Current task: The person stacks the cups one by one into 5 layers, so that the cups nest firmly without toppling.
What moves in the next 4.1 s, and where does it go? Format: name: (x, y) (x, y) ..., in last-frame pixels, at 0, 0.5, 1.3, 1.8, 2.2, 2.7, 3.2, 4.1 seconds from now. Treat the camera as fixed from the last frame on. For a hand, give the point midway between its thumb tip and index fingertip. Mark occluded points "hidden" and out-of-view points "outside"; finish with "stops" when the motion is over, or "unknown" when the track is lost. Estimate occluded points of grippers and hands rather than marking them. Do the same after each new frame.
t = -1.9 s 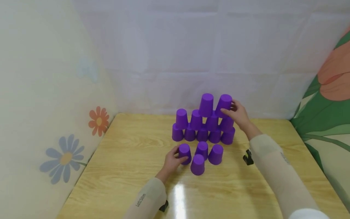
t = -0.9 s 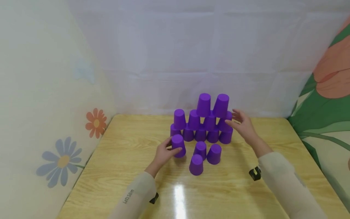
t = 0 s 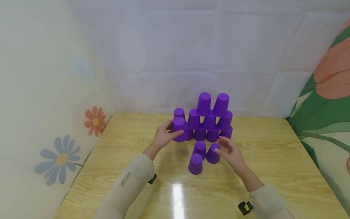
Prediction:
purple plastic cup: (179, 129) (178, 119) (182, 105) (186, 103) stops
purple plastic cup: (196, 164) (196, 164) (196, 164) (195, 163) (195, 163) (195, 163) (195, 165) (200, 158)
left hand: (170, 125) (168, 115) (171, 101) (175, 99) (176, 99) (175, 99) (175, 99) (173, 100)
right hand: (206, 143) (195, 161) (187, 163) (185, 160) (184, 160) (184, 159) (184, 160) (189, 153)

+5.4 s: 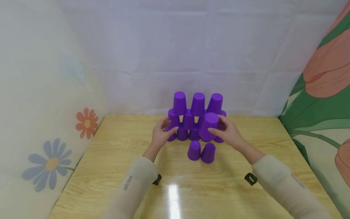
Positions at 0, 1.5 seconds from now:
purple plastic cup: (209, 127) (213, 87)
left hand: (162, 122) (182, 145)
right hand: (198, 123) (201, 83)

